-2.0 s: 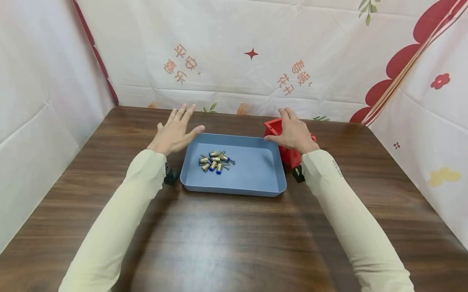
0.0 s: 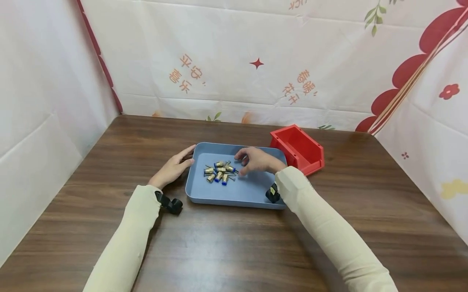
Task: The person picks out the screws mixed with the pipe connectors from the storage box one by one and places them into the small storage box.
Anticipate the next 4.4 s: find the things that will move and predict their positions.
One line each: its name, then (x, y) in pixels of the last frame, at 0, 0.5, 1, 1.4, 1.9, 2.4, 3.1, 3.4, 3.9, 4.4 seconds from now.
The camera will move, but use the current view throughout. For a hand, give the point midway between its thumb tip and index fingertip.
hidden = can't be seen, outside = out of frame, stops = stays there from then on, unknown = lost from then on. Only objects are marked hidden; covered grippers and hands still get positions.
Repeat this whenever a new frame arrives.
small metal screw: (237, 171) (237, 171) (237, 170) (237, 170) (244, 166) (252, 164) (264, 153) (274, 146) (289, 140) (295, 141)
right hand: (244, 167) (243, 170) (245, 171) (246, 171) (253, 166) (259, 164) (275, 154) (285, 147) (300, 142) (305, 142)

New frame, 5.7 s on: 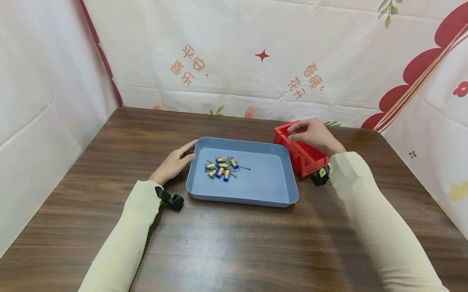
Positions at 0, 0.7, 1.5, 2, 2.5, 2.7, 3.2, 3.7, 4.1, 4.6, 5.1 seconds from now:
long dark metal screw: (245, 168) (245, 168) (245, 168) (245, 168) (245, 168) (245, 168) (243, 166) (243, 166) (245, 164) (247, 162) (255, 155)
right hand: (297, 135) (274, 143) (258, 157) (252, 162) (252, 164) (252, 164) (253, 166) (254, 165) (255, 164) (255, 161) (264, 155)

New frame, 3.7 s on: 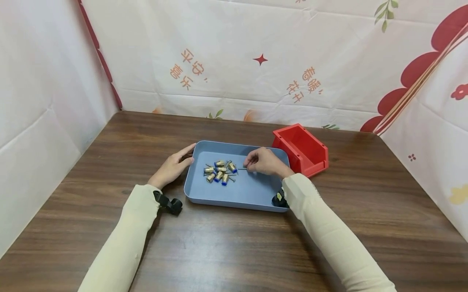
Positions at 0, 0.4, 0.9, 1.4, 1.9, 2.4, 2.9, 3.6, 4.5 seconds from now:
long dark metal screw: (242, 169) (244, 167) (245, 165) (254, 158) (255, 152) (261, 148) (277, 142) (294, 143) (298, 146)
right hand: (253, 168) (253, 167) (254, 164) (263, 158) (265, 154) (272, 149) (288, 142) (305, 144) (309, 148)

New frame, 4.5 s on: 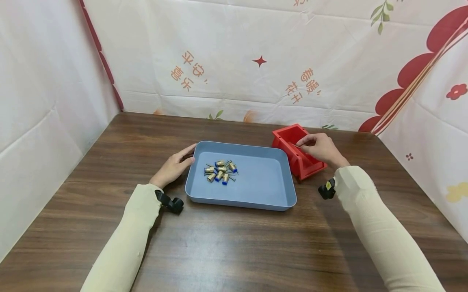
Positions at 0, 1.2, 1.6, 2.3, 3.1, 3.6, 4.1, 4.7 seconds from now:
right hand: (308, 147) (299, 138) (287, 137) (268, 145) (254, 154) (245, 161) (242, 163) (240, 166)

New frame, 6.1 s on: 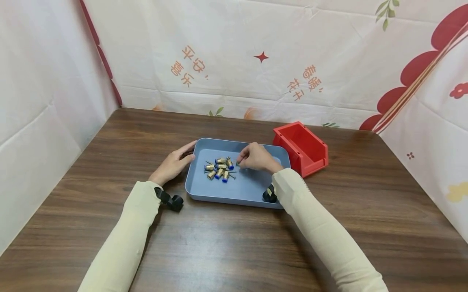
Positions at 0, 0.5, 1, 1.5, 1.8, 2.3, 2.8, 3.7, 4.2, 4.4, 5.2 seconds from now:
short silver screw: (238, 164) (246, 158) (261, 151) (282, 143) (294, 141) (302, 141) (303, 142) hidden hidden hidden hidden
right hand: (246, 164) (256, 159) (270, 151) (291, 143) (305, 142) (311, 142) (311, 142) (302, 139) (281, 143) (273, 147) (256, 157)

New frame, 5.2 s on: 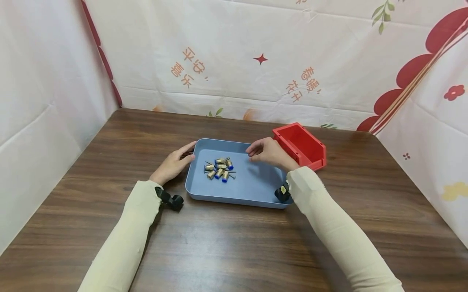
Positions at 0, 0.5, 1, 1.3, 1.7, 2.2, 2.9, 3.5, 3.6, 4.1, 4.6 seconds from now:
long silver screw: (233, 172) (233, 172) (233, 172) (233, 172) (231, 169) (229, 168) (237, 160) (255, 152) (258, 151) (275, 146) (292, 142)
right hand: (256, 157) (249, 163) (241, 168) (240, 169) (239, 167) (240, 167) (249, 159) (266, 151) (270, 149) (288, 145) (305, 142)

